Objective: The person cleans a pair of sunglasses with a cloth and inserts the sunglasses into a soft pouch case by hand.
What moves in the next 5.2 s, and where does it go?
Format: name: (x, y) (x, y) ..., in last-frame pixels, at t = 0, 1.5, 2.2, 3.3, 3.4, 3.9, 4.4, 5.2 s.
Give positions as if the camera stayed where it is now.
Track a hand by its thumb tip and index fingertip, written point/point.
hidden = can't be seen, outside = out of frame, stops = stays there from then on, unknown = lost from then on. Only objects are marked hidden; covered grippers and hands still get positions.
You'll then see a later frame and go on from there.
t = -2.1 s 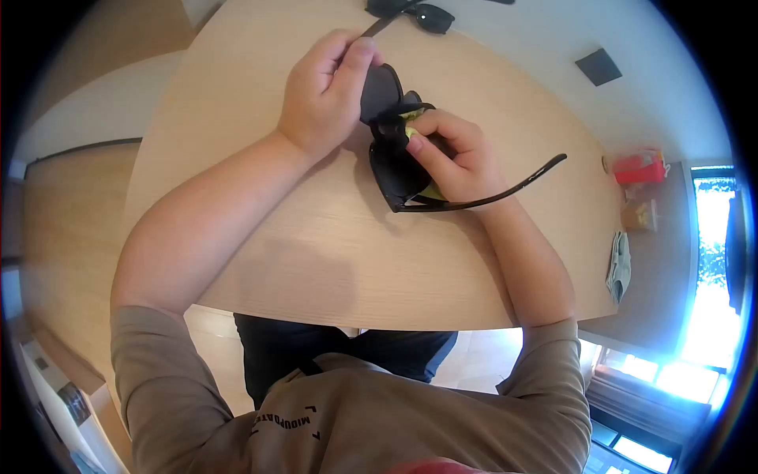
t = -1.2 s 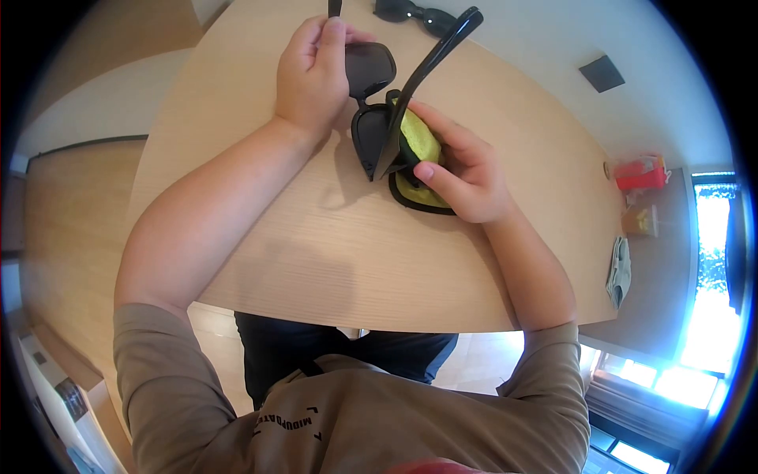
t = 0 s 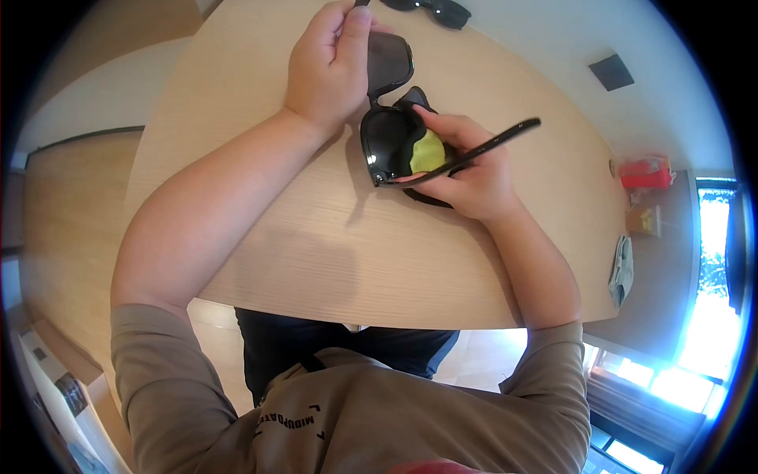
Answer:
black thick-framed sunglasses: (373, 103) (369, 113) (374, 106) (373, 108) (378, 110) (374, 116) stops
gray and yellow-green cleaning cloth: (422, 149) (406, 150) (411, 142) (411, 141) (408, 146) (414, 147) (422, 152) (403, 153)
left hand: (363, 9)/(373, 23) (383, 25)/(393, 39) (385, 18)/(389, 37) (384, 18)/(391, 37) (387, 18)/(396, 38) (389, 27)/(396, 41) (389, 29)/(400, 42) (385, 27)/(393, 45)
right hand: (401, 181)/(415, 116) (419, 187)/(397, 178) (428, 161)/(406, 143) (426, 164)/(401, 140) (421, 181)/(399, 157) (440, 160)/(419, 143) (452, 163)/(433, 150) (419, 180)/(395, 172)

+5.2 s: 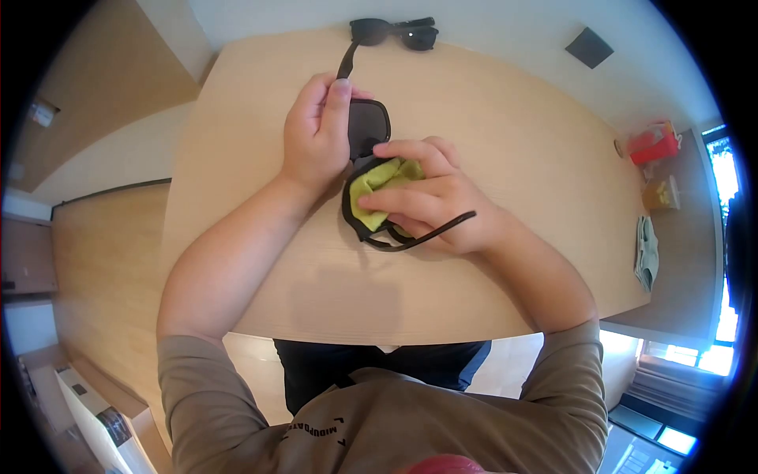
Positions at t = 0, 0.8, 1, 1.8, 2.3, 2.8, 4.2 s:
black thick-framed sunglasses: (356, 164) (357, 150) (358, 146) (351, 137) (354, 140) (374, 113) (391, 96)
gray and yellow-green cleaning cloth: (381, 190) (425, 168) (461, 132) (411, 171) (410, 169) (420, 172) (422, 177)
left hand: (342, 81)/(356, 92) (329, 75)/(342, 83) (320, 73)/(335, 80) (308, 73)/(325, 79) (318, 74)/(333, 80) (315, 74)/(327, 71) (396, 144)/(375, 88)
right hand: (402, 209)/(375, 208) (464, 137)/(453, 124) (537, 89)/(524, 70) (406, 197)/(405, 140) (406, 206)/(405, 140) (431, 172)/(445, 112) (426, 162)/(444, 106)

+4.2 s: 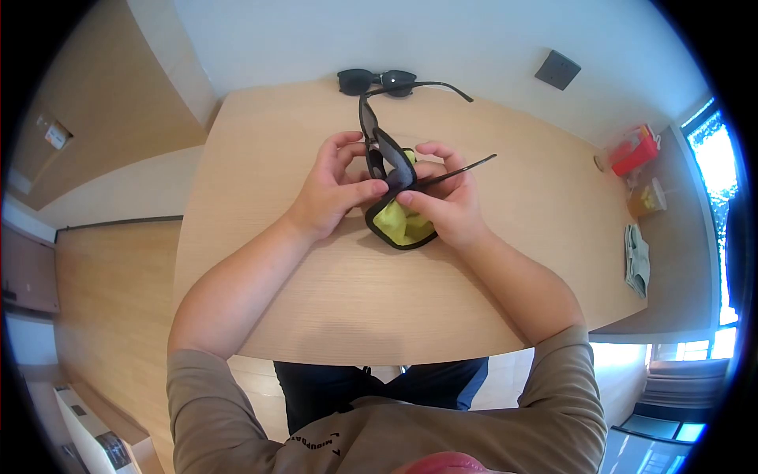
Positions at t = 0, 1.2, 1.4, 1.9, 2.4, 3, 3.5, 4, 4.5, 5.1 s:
black thick-framed sunglasses: (374, 142) (354, 135) (353, 134) (349, 133) (347, 128) (344, 129) (346, 132) (348, 133) (356, 132) (384, 141)
gray and yellow-green cleaning cloth: (403, 211) (441, 160) (443, 159) (456, 156) (454, 168) stops
left hand: (379, 184)/(361, 136) (368, 169)/(353, 127) (368, 170)/(352, 127) (365, 171)/(352, 125) (361, 164)/(348, 123) (359, 156)/(350, 121) (357, 157)/(351, 123) (360, 155)/(353, 124) (366, 164)/(358, 125) (380, 194)/(382, 136)
right hand: (405, 198)/(419, 148) (466, 133)/(462, 115) (471, 131)/(465, 113) (483, 123)/(473, 108) (480, 122)/(488, 118) (445, 160)/(453, 138) (430, 171)/(432, 131) (426, 170)/(426, 123) (420, 172)/(418, 123) (415, 186)/(405, 138)

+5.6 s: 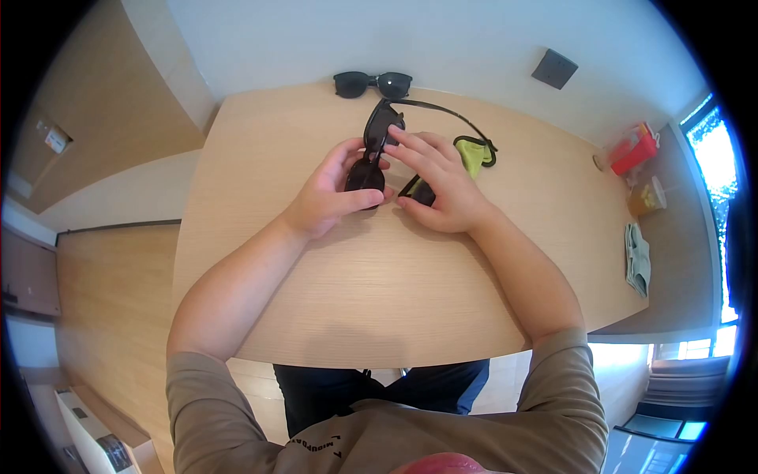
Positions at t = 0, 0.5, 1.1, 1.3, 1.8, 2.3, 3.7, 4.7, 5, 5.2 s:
black thick-framed sunglasses: (373, 154) (369, 155) (372, 161) (371, 161) (372, 162) (373, 164) (389, 190) (390, 178) (385, 171) (377, 162)
left hand: (374, 192)/(374, 142) (361, 175)/(368, 143) (364, 183)/(374, 151) (370, 187)/(376, 152) (372, 187)/(380, 155) (371, 190)/(380, 158) (367, 215)/(402, 195) (366, 182)/(372, 169) (361, 174)/(361, 162) (351, 168)/(351, 154)
right hand: (409, 196)/(392, 149) (419, 180)/(412, 138) (406, 196)/(383, 164) (405, 197)/(381, 167) (404, 199)/(382, 168) (402, 198)/(381, 170) (402, 193)/(393, 174) (403, 178)/(405, 167) (408, 176)/(416, 145) (411, 180)/(429, 126)

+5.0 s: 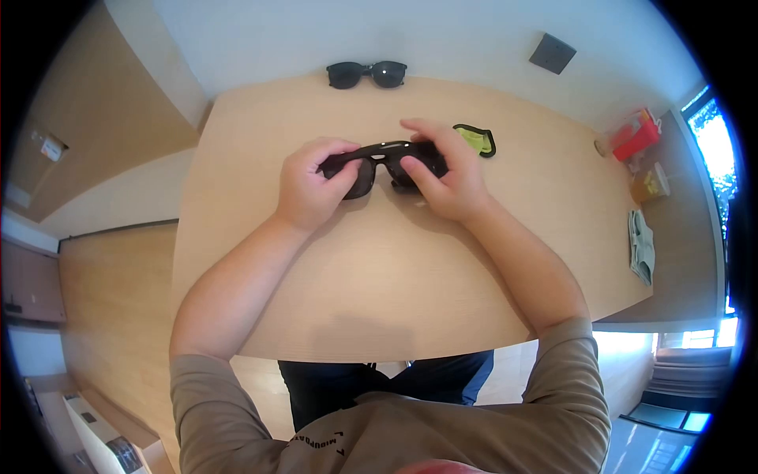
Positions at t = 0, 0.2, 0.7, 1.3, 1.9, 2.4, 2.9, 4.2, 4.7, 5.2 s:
black thick-framed sunglasses: (380, 159) (372, 150) (396, 169) (414, 141) (430, 130) (459, 88) (455, 78) stops
black thin-framed sunglasses: (367, 72) (367, 72) (367, 72) (367, 72) (367, 72) (367, 72) (367, 72) (341, 120) (326, 132) (330, 133)
left hand: (356, 163)/(355, 151) (346, 158)/(345, 143) (369, 174)/(372, 152) (358, 159)/(371, 136) (361, 151)/(376, 133) (364, 164)/(378, 139) (371, 167)/(381, 144) (348, 125)/(364, 125) (335, 120)/(362, 140) (331, 118)/(360, 140)
right hand: (404, 164)/(410, 131) (406, 167)/(424, 112) (391, 194)/(392, 133) (411, 158)/(430, 104) (423, 141)/(418, 122) (470, 85)/(467, 82) (460, 80)/(462, 75) (342, 146)/(354, 121) unknown

